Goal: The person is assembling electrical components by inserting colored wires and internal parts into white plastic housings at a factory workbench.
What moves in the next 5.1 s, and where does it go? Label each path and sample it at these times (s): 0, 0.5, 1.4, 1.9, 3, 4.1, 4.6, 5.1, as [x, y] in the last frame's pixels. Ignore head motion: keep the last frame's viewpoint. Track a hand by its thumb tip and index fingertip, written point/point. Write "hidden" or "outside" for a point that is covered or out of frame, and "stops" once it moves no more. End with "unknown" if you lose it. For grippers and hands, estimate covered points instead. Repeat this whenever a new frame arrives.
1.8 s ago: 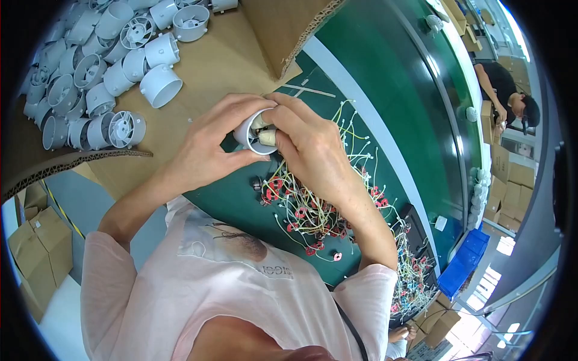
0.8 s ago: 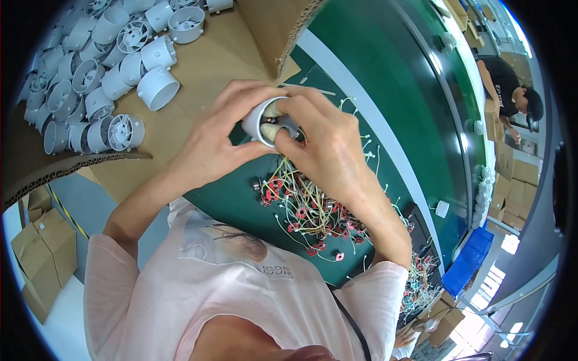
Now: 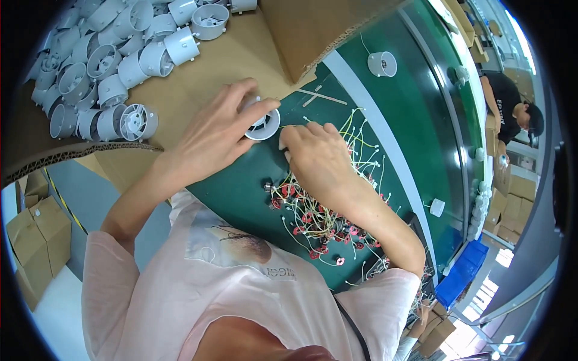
white plastic fan housing: [261, 120] [251, 122] [255, 122] [255, 119] [249, 127] [249, 128] [253, 129] [262, 120]
red motor coil with wire: [285, 147] [383, 143] [321, 121] [316, 96] [276, 124] [254, 132] [255, 130] [263, 119]
left hand: [246, 135]/[272, 106] [260, 146]/[264, 99] [262, 150]/[264, 98] [262, 149]/[262, 93] [255, 143]/[264, 102] [251, 151]/[262, 102] [256, 148]/[261, 103] [265, 141]/[273, 97]
right hand: [291, 151]/[285, 138] [389, 152]/[389, 116] [334, 133]/[322, 94] [322, 102]/[315, 74] [270, 137]/[278, 105] [272, 143]/[262, 123] [274, 136]/[268, 117] [274, 125]/[274, 107]

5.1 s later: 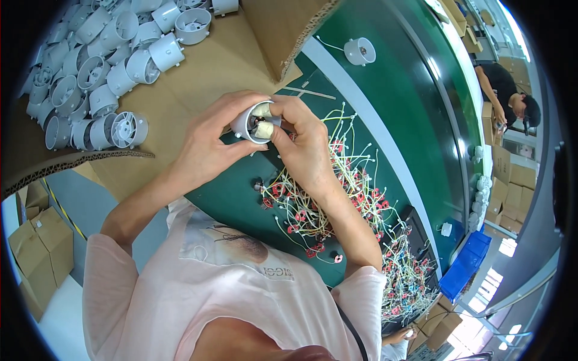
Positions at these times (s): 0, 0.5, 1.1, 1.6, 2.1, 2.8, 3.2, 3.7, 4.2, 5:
white plastic fan housing: [255, 122] [348, 92] [386, 78] [386, 78] [386, 78] hidden hidden hidden hidden hidden
white plastic fan housing: [166, 52] [166, 52] [247, 95] [238, 108] [229, 116] [248, 125] [248, 127] [248, 137] [253, 142] [259, 141]
red motor coil with wire: hidden hidden hidden [365, 139] [370, 137] [345, 138] [326, 142] [310, 126] [280, 145] [270, 146]
left hand: [260, 143]/[265, 98] [251, 98]/[254, 63] [245, 102]/[255, 68] [241, 132]/[246, 82] [218, 136]/[243, 100] [252, 154]/[261, 99] [246, 151]/[258, 99] [242, 168]/[262, 108] [252, 170]/[272, 115] [260, 166]/[278, 114]
right hand: [268, 127]/[268, 108] [358, 97]/[357, 84] [305, 140]/[293, 127] [367, 146]/[370, 116] [368, 146]/[372, 127] [340, 146]/[351, 121] [321, 150]/[328, 128] [317, 140]/[309, 117] [286, 161]/[268, 136] [283, 155]/[276, 132]

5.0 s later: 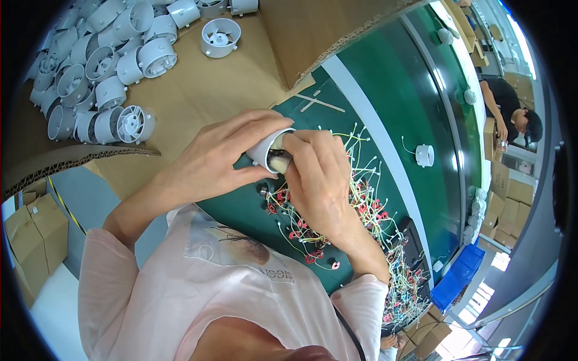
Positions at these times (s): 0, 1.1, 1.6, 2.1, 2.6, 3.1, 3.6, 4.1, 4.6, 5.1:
white plastic fan housing: [270, 150] [381, 75] [367, 57] [367, 57] hidden hidden hidden hidden hidden hidden
white plastic fan housing: [220, 37] [228, 32] [260, 121] [267, 134] [266, 138] [264, 145] [269, 167] [277, 149] [274, 151] [275, 141]
red motor coil with wire: [263, 189] [263, 189] [306, 182] [368, 174] [335, 214] [312, 217] [309, 179] [297, 151] [277, 150] [276, 140]
left hand: [266, 172]/[289, 123] [233, 67]/[230, 25] [255, 134]/[263, 111] [260, 156]/[276, 114] [264, 162]/[280, 114] [251, 171]/[282, 125] [255, 188]/[287, 145] [270, 170]/[285, 120] [271, 166]/[288, 121] [274, 165]/[287, 115]
right hand: [290, 163]/[286, 141] [396, 76]/[398, 63] [278, 190]/[271, 177] [379, 176]/[372, 153] [337, 217]/[342, 197] [309, 206]/[306, 206] [308, 185]/[290, 174] [298, 159]/[305, 138] [290, 162]/[294, 139] [284, 149]/[286, 131]

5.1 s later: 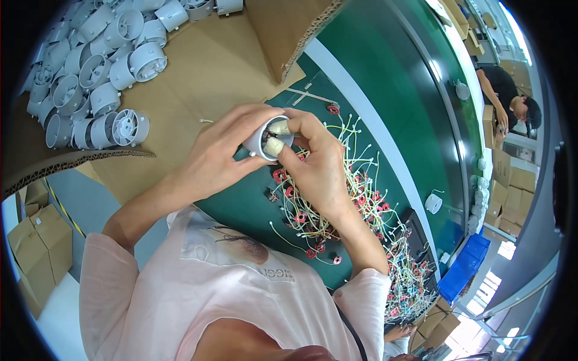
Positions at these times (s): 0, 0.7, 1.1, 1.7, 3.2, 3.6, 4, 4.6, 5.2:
white plastic fan housing: [269, 137] [387, 78] [387, 78] [387, 78] hidden hidden hidden hidden hidden
white plastic fan housing: [147, 61] [200, 61] [271, 119] [268, 133] [252, 122] [259, 144] [262, 141] [268, 146] [313, 130]
red motor coil with wire: [333, 108] [337, 104] [357, 118] [384, 181] [288, 183] [306, 172] [281, 147] [272, 147] [308, 130]
left hand: [269, 161]/[278, 111] [191, 62]/[197, 35] [262, 145]/[271, 123] [266, 148]/[277, 108] [263, 159]/[261, 93] [258, 152]/[271, 116] [264, 163]/[275, 114] [268, 167]/[281, 121] [300, 151]/[319, 110]
right hand: [279, 145]/[280, 127] [338, 103]/[340, 95] [357, 122]/[362, 112] [383, 183]/[399, 158] [301, 191]/[301, 174] [306, 182]/[307, 163] [288, 156]/[290, 134] [291, 156]/[287, 135] [310, 141]/[312, 123]

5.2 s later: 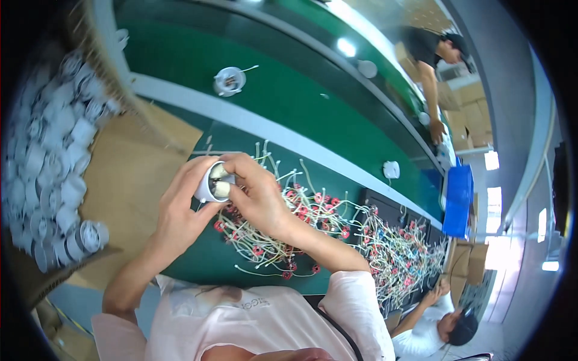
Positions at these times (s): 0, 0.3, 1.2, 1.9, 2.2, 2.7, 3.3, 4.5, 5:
white plastic fan housing: [214, 182] [248, 147] [329, 157] [329, 157] [329, 157] [329, 157] [329, 157] hidden hidden
black mesh pouch: hidden hidden hidden hidden hidden hidden [270, 309] [279, 322] [286, 290]
left hand: [222, 200]/[216, 160] [240, 186]/[225, 131] [246, 265]/[260, 242] [252, 281]/[271, 275] [249, 278]/[266, 273] [251, 280]/[266, 277] [253, 311]/[261, 292] [279, 282]/[282, 295] [286, 267]/[283, 272]
right hand: [228, 186]/[220, 172] [261, 150]/[257, 136] [313, 343]/[306, 335] [302, 232]/[304, 231] [289, 238]/[291, 237] [281, 259]/[282, 258] [283, 325]/[278, 316] [286, 345]/[282, 331] [308, 282]/[310, 278]

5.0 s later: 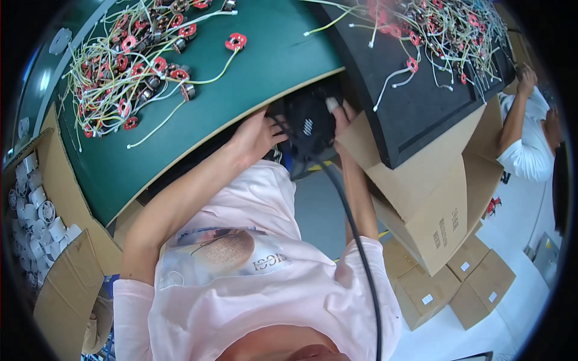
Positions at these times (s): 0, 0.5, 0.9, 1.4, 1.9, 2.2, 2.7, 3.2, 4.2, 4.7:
white plastic fan housing: hidden hidden hidden hidden [33, 159] [33, 159] [35, 156] [51, 142] [90, 140] [93, 133]
red motor coil with wire: hidden hidden hidden hidden hidden hidden [44, 118] [31, 143] hidden [27, 126]
left hand: [266, 95]/[284, 106] [280, 178]/[278, 144] [229, 215]/[235, 155] [105, 222]/[84, 176] [52, 179]/[32, 194] [22, 168]/[16, 188] [23, 165]/[15, 182] [45, 154]/[37, 160] [67, 161]/[55, 139] [75, 166]/[54, 141]
right hand: [335, 99]/[338, 92] [314, 104]/[318, 97] [317, 100]/[317, 95] [483, 167]/[484, 141] [167, 115]/[141, 120] [160, 101]/[140, 114] [47, 112]/[41, 127] [27, 148]/[35, 141] unknown

